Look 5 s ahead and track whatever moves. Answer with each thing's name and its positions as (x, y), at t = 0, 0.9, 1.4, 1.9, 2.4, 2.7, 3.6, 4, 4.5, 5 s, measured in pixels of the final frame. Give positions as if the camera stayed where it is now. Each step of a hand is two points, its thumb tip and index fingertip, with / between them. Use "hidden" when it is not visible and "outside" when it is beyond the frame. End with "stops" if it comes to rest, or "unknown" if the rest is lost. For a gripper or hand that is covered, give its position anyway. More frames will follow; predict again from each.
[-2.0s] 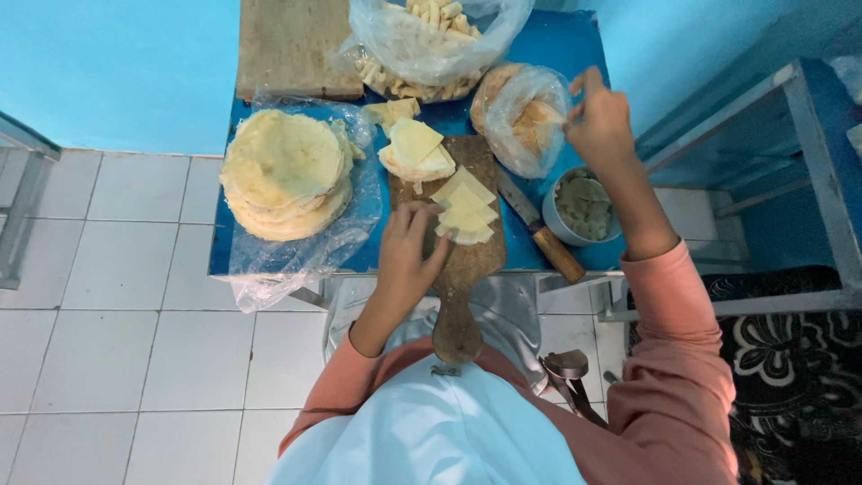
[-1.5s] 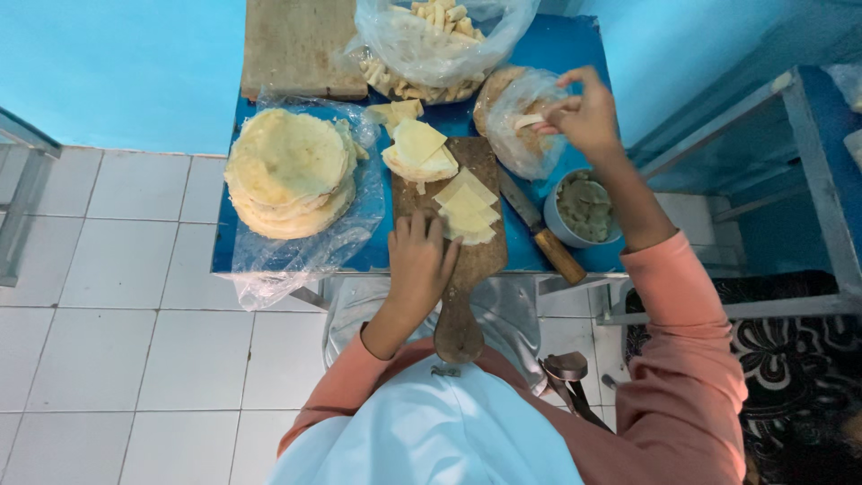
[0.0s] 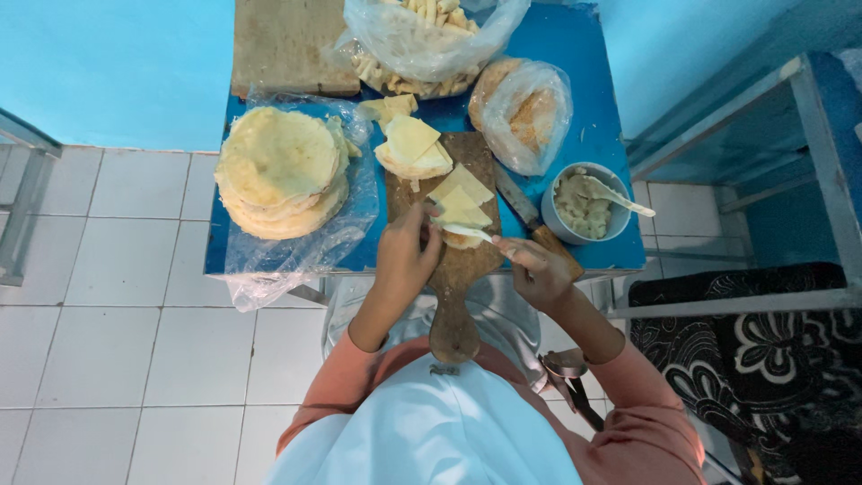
white plastic spoon: (471, 233) (538, 111) stops
triangular pastry wrapper: (462, 236) (466, 234) (462, 235) (460, 237) (458, 239) (455, 236) (459, 230) (459, 230) (456, 228) (456, 219)
left hand: (438, 226)/(433, 214) (448, 231)/(451, 218) (449, 239)/(447, 229) (450, 240)/(453, 231) (450, 243)/(453, 232) (451, 251)/(452, 234) (448, 236)/(450, 229) (448, 229)/(447, 223) (449, 236)/(447, 227) (447, 224)/(447, 218)
right hand: (510, 247)/(514, 246) (489, 227)/(504, 194) (475, 243)/(490, 207) (467, 239)/(484, 208) (460, 251)/(476, 213) (468, 250)/(462, 220) (467, 230)/(466, 193) (466, 229)/(463, 192) (464, 237)/(462, 200) (466, 222)/(461, 188)

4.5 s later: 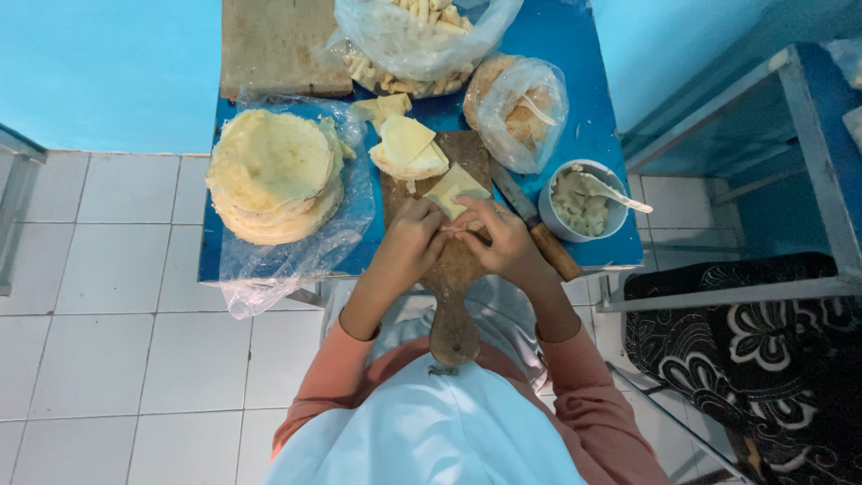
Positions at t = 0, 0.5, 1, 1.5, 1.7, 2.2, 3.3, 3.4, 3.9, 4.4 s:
white plastic spoon: (533, 109) (533, 109) (533, 109) (533, 109) (533, 109) (533, 109) (520, 119) (523, 117) (571, 128) (491, 210)
triangular pastry wrapper: (453, 228) (452, 219) (449, 210) (451, 192) (462, 196) (494, 169) hidden hidden hidden hidden
left hand: (445, 235)/(443, 226) (443, 223)/(442, 216) (439, 219)/(438, 208) (434, 204)/(432, 187) (450, 212)/(440, 181) (442, 216)/(428, 184) (443, 227)/(430, 208) (443, 226)/(431, 205) (443, 224)/(435, 211) (433, 218)/(428, 208)
right hand: (460, 236)/(458, 199) (462, 220)/(457, 186) (456, 215)/(451, 189) (462, 198)/(473, 166) (472, 201)/(485, 162) (506, 165)/(488, 116) (538, 111)/(544, 74) (547, 110)/(558, 73) (607, 132)/(626, 96) (527, 207)/(537, 176)

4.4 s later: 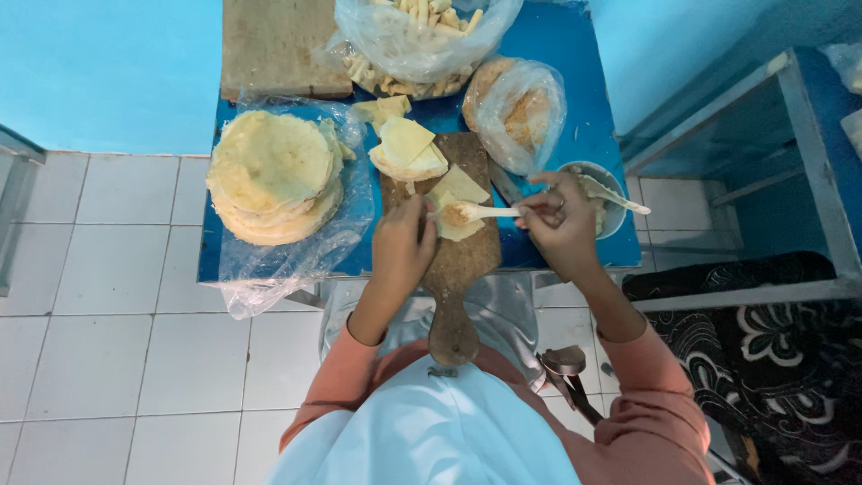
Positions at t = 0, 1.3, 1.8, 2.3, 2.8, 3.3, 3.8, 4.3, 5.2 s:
white plastic spoon: (490, 212) (489, 214) (575, 122) (529, 115) stops
left hand: (432, 220)/(428, 209) (435, 234)/(446, 219) (437, 224)/(439, 212) (437, 223)/(438, 212) (441, 221)/(442, 208) (444, 220)/(446, 211) (446, 229)/(447, 219) (445, 229)/(446, 215) (447, 233)/(446, 224)
right hand: (526, 208)/(536, 177) (527, 211)/(541, 197) (617, 128)/(633, 104) (465, 235)/(464, 201) (505, 178)/(512, 137) (477, 225)/(490, 185) (470, 227)/(487, 186) (457, 232)/(465, 201) (463, 234)/(463, 198)

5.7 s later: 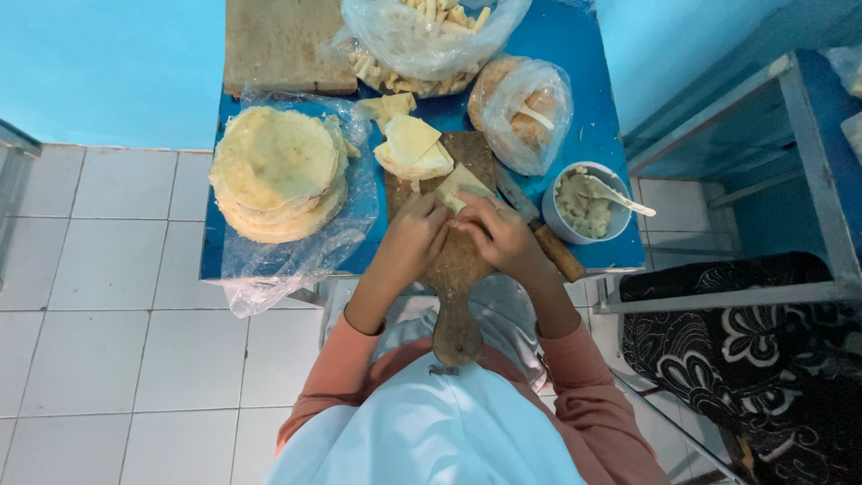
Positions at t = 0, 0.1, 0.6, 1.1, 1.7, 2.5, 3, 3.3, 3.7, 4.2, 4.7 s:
white plastic spoon: (533, 115) (533, 115) (533, 115) (533, 115) (533, 115) (533, 115) (531, 109) (534, 107) (522, 119) (564, 133) (555, 115)
triangular pastry wrapper: (455, 216) (456, 220) (454, 212) (452, 203) (456, 179) hidden hidden hidden hidden hidden hidden
left hand: (448, 225)/(446, 218) (447, 230)/(446, 220) (442, 213)/(444, 204) (442, 210)/(440, 198) (442, 200)/(439, 172) (444, 201)/(430, 175) (449, 207)/(436, 189) (452, 203)/(440, 185) (449, 207)/(440, 190) (436, 206)/(435, 191) (434, 213)/(430, 196)
right hand: (465, 224)/(459, 191) (463, 228)/(457, 192) (466, 211)/(454, 177) (461, 207)/(456, 177) (463, 190)/(473, 147) (539, 49)/outside (552, 114)/(557, 92) (549, 103)/(552, 85) (536, 109)/(554, 85) (592, 130)/(612, 116) (579, 110)/(596, 96)

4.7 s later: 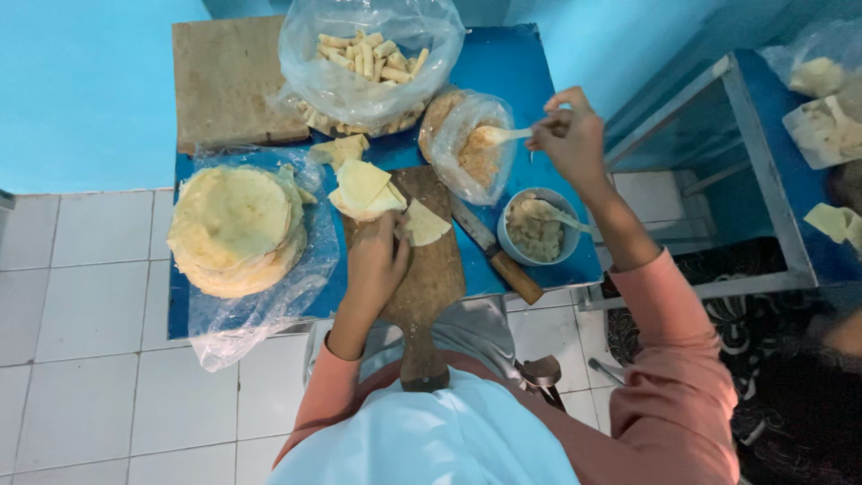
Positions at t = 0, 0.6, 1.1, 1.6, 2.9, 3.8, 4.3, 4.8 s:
white plastic spoon: (512, 133) (504, 134) (518, 173) (455, 218) (481, 133) stops
left hand: (406, 236)/(400, 221) (414, 235)/(408, 216) (411, 230)/(409, 215) (403, 238)/(403, 226) (416, 241)/(415, 229) (416, 251)/(420, 239) (416, 252)/(422, 238) (419, 259)/(421, 240)
right hand: (537, 123)/(552, 109) (527, 117)/(536, 96) (550, 161)/(560, 143) (482, 218)/(490, 207) (535, 175)/(551, 145) (434, 245)/(448, 212) (432, 256)/(441, 219) (435, 244)/(434, 207)

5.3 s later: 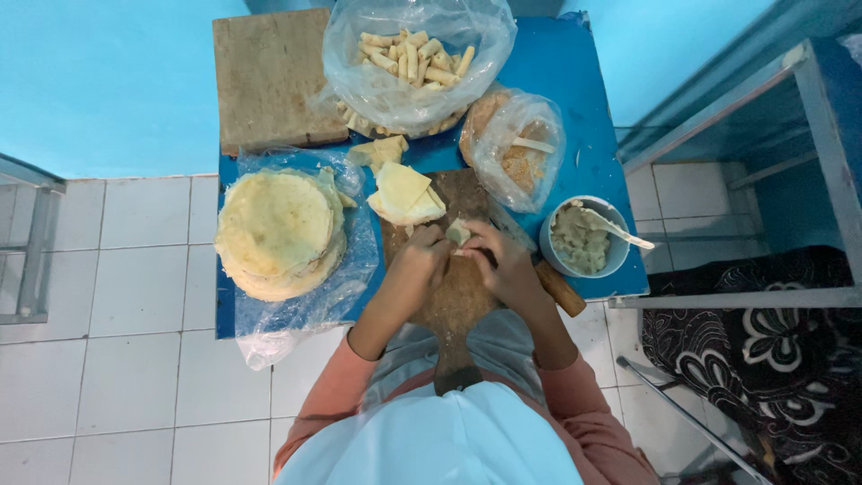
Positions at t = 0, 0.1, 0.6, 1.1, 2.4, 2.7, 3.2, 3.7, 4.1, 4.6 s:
triangular pastry wrapper: (458, 237) (459, 238) (456, 241) (457, 238) (457, 234) (453, 227) (467, 224) (494, 173) hidden hidden
left hand: (445, 260)/(451, 249) (447, 255)/(451, 245) (444, 262)/(447, 249) (445, 259)/(450, 247) (443, 258)/(447, 229) (441, 253)/(444, 218) (478, 329)/(478, 299) (473, 330)/(466, 320) (475, 327)/(470, 318) (478, 322)/(472, 314)
right hand: (470, 250)/(467, 221) (470, 249)/(467, 216) (463, 259)/(460, 229) (468, 251)/(459, 221) (465, 246)/(466, 210) (463, 240)/(460, 204) (475, 227)/(490, 180) (508, 182)/(526, 107) (414, 167)/(399, 108) (408, 204)/(379, 163)

